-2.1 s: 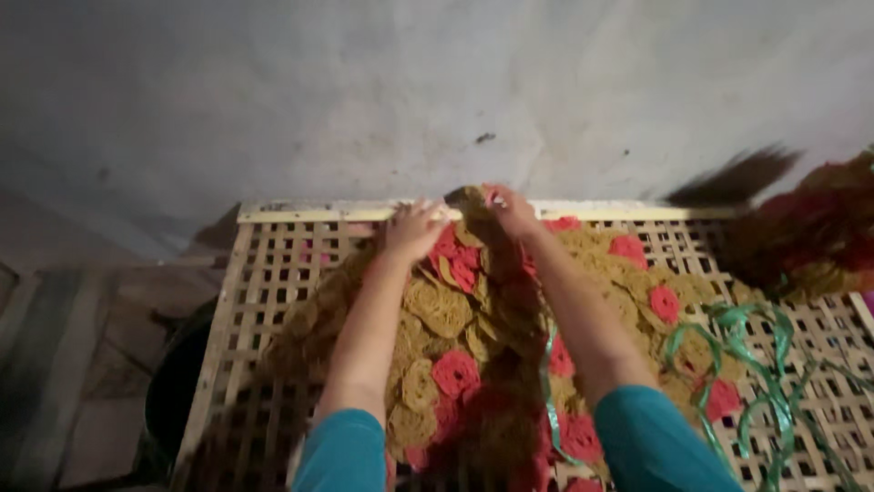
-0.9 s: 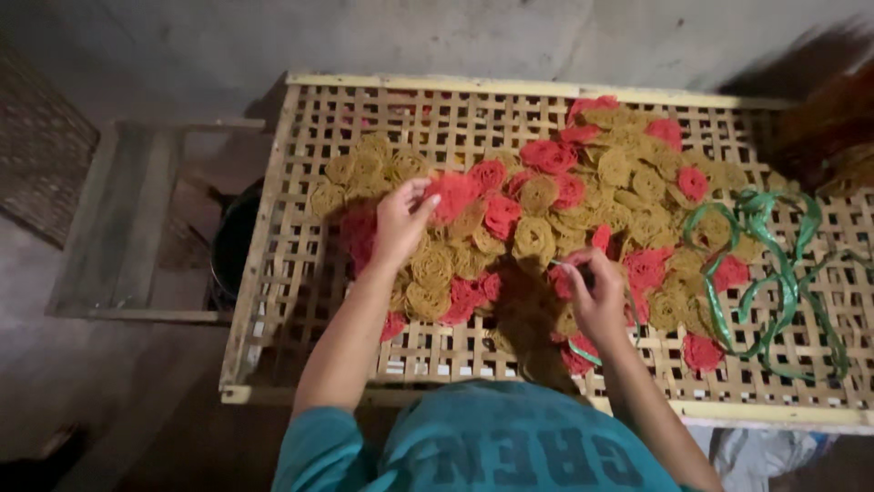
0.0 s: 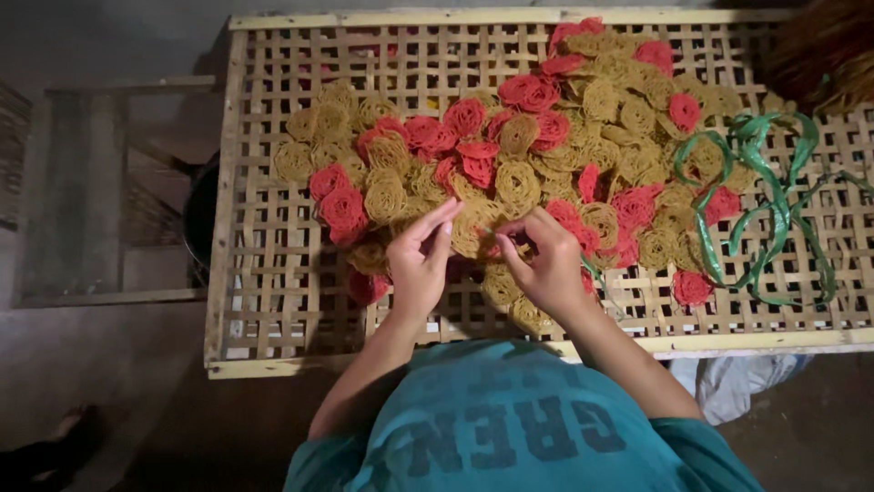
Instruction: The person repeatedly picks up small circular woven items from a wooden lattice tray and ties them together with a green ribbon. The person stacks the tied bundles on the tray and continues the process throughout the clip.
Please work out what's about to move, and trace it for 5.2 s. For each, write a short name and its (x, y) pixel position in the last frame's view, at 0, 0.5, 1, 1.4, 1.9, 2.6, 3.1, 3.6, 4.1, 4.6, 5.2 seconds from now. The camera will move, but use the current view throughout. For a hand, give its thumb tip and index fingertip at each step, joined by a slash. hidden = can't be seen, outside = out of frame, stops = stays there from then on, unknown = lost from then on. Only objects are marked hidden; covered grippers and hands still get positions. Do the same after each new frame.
green threading ribbon: (590, 271) (588, 278) (575, 269) (585, 277) (591, 271) (649, 258) outside (614, 254) (619, 257) (595, 248) (593, 241)
tan woven disc: (474, 225) (482, 231) (478, 257) (483, 268) (528, 300) (724, 265) outside hidden hidden hidden hidden
tan woven disc: (516, 186) (516, 186) (516, 186) (516, 186) (516, 186) (516, 186) (516, 186) (516, 186) (516, 186) (516, 186) (596, 199)
left hand: (449, 222)/(451, 198) (458, 238)/(461, 213) (469, 265)/(473, 237) (473, 285)/(481, 275) (512, 294)/(512, 283) (654, 254)/(645, 248) outside (605, 254)/(608, 241) (635, 249)/(633, 233) (590, 231)/(585, 222) (571, 211)/(555, 191)
right hand: (501, 237)/(505, 232) (498, 244)/(500, 237) (495, 270)/(499, 262) (503, 284)/(508, 276) (532, 311)/(524, 271) (758, 270)/(743, 256) outside (667, 270)/(661, 250) (627, 272)/(631, 238) (620, 255)/(622, 249) (616, 239)/(620, 235)

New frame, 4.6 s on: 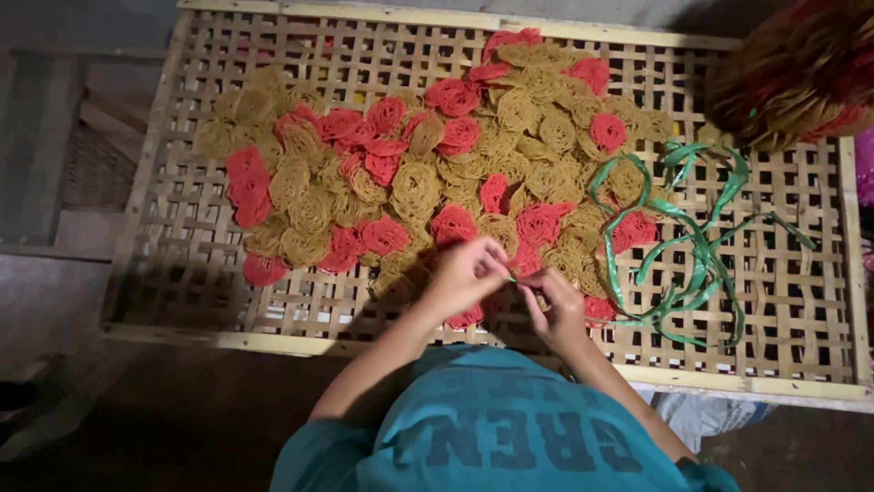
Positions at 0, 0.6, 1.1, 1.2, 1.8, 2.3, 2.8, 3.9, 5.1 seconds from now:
green threading ribbon: (513, 279) (511, 271) (533, 272) (533, 272) (541, 286) (513, 278) (500, 265) (541, 295) (505, 263)
tan woven disc: (415, 191) (491, 235) (522, 262) (525, 263) hidden hidden hidden hidden hidden
tan woven disc: hidden hidden (444, 219) (444, 219) (444, 219) (466, 233) (486, 246) hidden hidden
left hand: (497, 263)/(494, 254) (478, 243)/(464, 221) (507, 278)/(513, 257) (510, 276)/(518, 260) (526, 278)/(529, 275) (472, 257)/(472, 232) (467, 253)/(470, 239) (540, 282)/(540, 276) (407, 201)/(405, 201)
right hand: (524, 290)/(525, 284) (520, 274)/(523, 270) (526, 270)/(532, 266) (528, 269)/(537, 265) (563, 303)/(557, 282) (525, 282)/(528, 281) (511, 272)/(516, 270) (561, 301)/(558, 275) (514, 269)/(515, 265)

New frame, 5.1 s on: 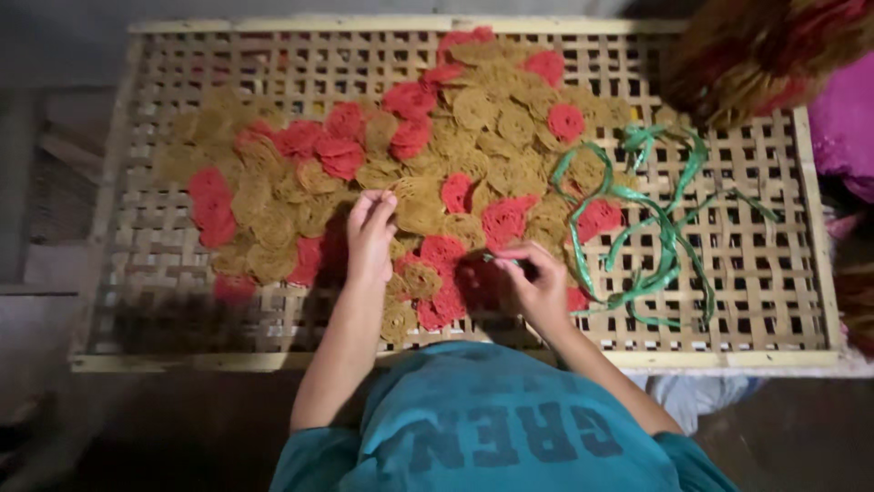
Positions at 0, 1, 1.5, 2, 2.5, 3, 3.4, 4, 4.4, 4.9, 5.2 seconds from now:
green threading ribbon: (492, 257) (500, 255) (514, 267) (539, 273) (560, 290) (529, 282) (544, 276) (499, 271) (575, 281) (589, 283) (532, 289)
tan woven disc: (415, 205) (482, 249) (490, 260) (522, 271) (534, 285) (530, 287) (532, 284) (528, 287) (535, 276) (551, 288) (565, 285)
left hand: (389, 200)/(387, 200) (467, 258)/(464, 258) (484, 271)/(476, 269) (510, 270)/(521, 259) (520, 275)/(529, 263) (520, 277)/(516, 274) (532, 273)/(530, 267) (512, 275)/(521, 269) (486, 255)/(495, 274) (502, 281)/(517, 300) (506, 286)/(520, 284)
right hand: (501, 262)/(501, 257) (498, 259)/(508, 246) (498, 265)/(511, 247) (527, 273)/(537, 257) (550, 291)/(558, 285) (547, 291)/(552, 288) (546, 286)/(549, 271) (553, 313)/(558, 304) (610, 284)/(608, 292) (619, 281)/(614, 285) (607, 282)/(611, 277)

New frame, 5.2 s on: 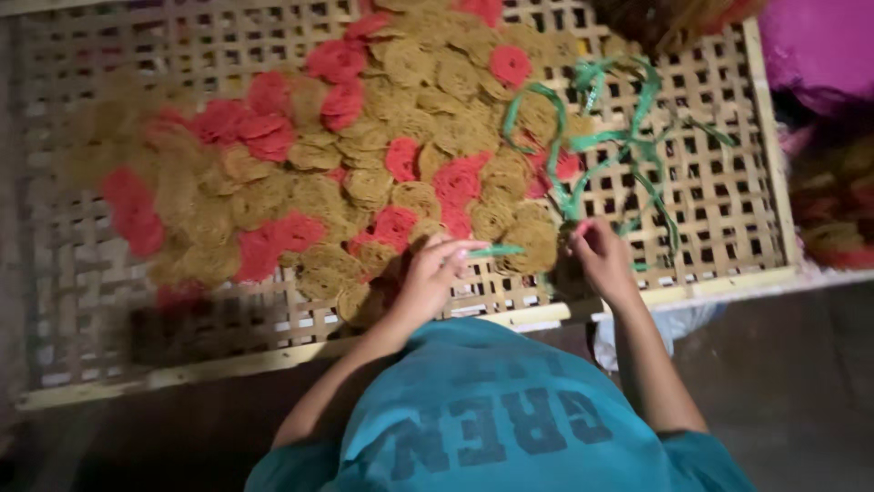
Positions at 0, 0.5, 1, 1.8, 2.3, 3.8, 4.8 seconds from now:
green threading ribbon: (497, 251) (472, 257) (476, 242) (472, 226) (584, 268) (505, 234) (454, 215)
tan woven disc: (415, 201) (415, 201) (418, 209) (461, 223) (491, 222) (488, 226) (494, 234)
left hand: (469, 253)/(483, 248) (469, 258)/(469, 253) (419, 211)/(407, 191) (452, 226)/(463, 203) (478, 223)/(483, 210) (462, 215)/(470, 219) (470, 230)/(475, 233)
right hand: (572, 235)/(576, 229) (480, 260)/(480, 247) (488, 248)/(490, 245) (477, 232)/(480, 226) (496, 227)/(504, 220) (574, 249)/(568, 247) (560, 243)/(559, 234)

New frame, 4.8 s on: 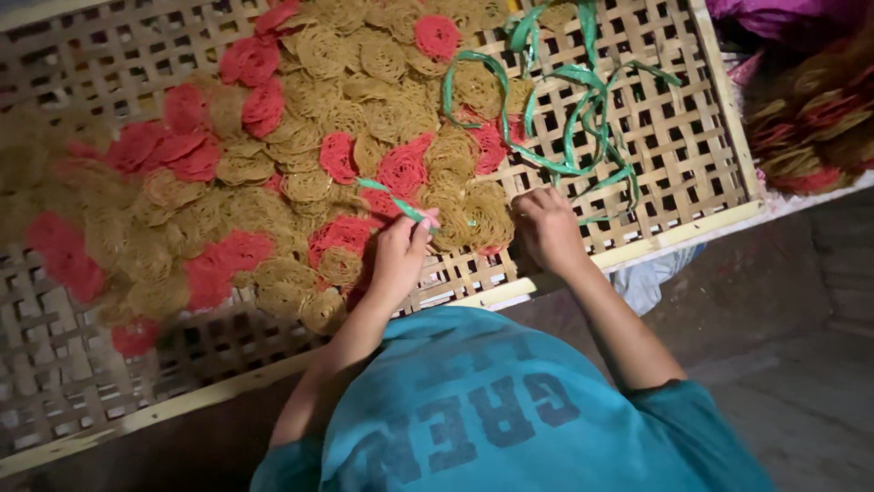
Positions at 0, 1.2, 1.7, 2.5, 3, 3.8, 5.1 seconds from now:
green threading ribbon: (407, 209) (422, 247) (437, 225) (509, 202) (515, 201) (519, 203) (455, 205)
tan woven disc: (451, 221) (455, 239) (508, 212) (473, 213) (471, 212) (479, 215) hidden
left hand: (425, 222)/(432, 224) (394, 233)/(406, 248) (454, 222)/(466, 227) (425, 219)/(436, 232) (419, 216)/(428, 230) (427, 225)/(441, 227) (428, 187)/(425, 183)
right hand: (519, 219)/(516, 211) (543, 205)/(536, 204) (568, 197)/(566, 200) (552, 190)/(547, 194) (559, 191)/(555, 192) (566, 193)/(560, 195) (465, 210)/(464, 202)

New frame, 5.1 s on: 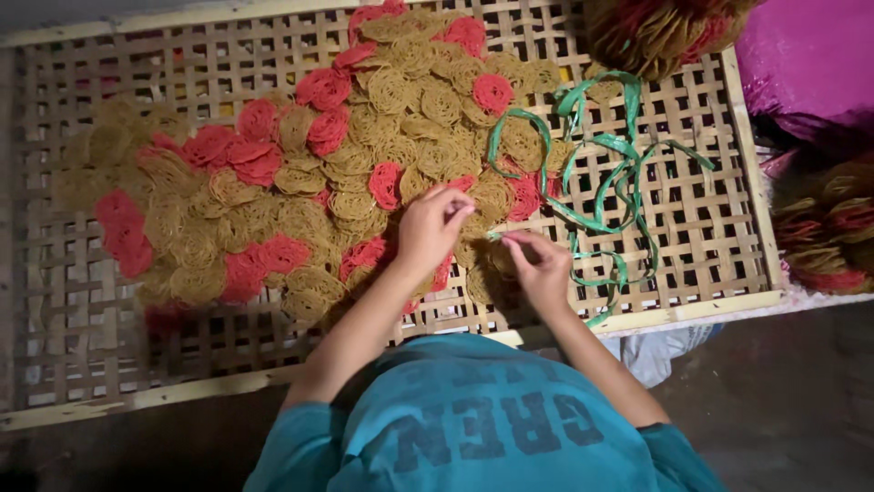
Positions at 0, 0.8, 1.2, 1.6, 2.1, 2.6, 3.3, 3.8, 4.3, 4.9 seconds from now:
green threading ribbon: (497, 235) (596, 269) (535, 238) (544, 217) (503, 216) (502, 229) (521, 230) (500, 219) (480, 216) (456, 213)
tan woven disc: (468, 219) (492, 228) (528, 228) hidden hidden hidden hidden hidden hidden hidden
tan woven disc: hidden (501, 183) (501, 183) (490, 190) (481, 196) (492, 225) (508, 240) (491, 248) hidden hidden
red woven disc: (386, 184) (386, 184) (386, 184) (386, 184) (386, 184) (386, 184) (386, 184) (386, 184) (389, 166) (449, 195)
left hand: (474, 215)/(471, 211) (484, 233)/(491, 215) (512, 228)/(521, 219) (529, 206)/(537, 193) (475, 191)/(471, 173) (469, 207)/(474, 192) (492, 228)/(496, 218) (464, 210)/(464, 194) (395, 180)/(390, 160) (438, 212)/(447, 202)
right hand: (506, 241)/(506, 234) (499, 233)/(506, 228) (544, 231)/(549, 218) (540, 224)/(538, 212) (516, 220)/(518, 214) (506, 235)/(508, 229) (515, 234)/(512, 217) (515, 217)/(511, 217) (493, 216)/(493, 212) (463, 221)/(466, 211)

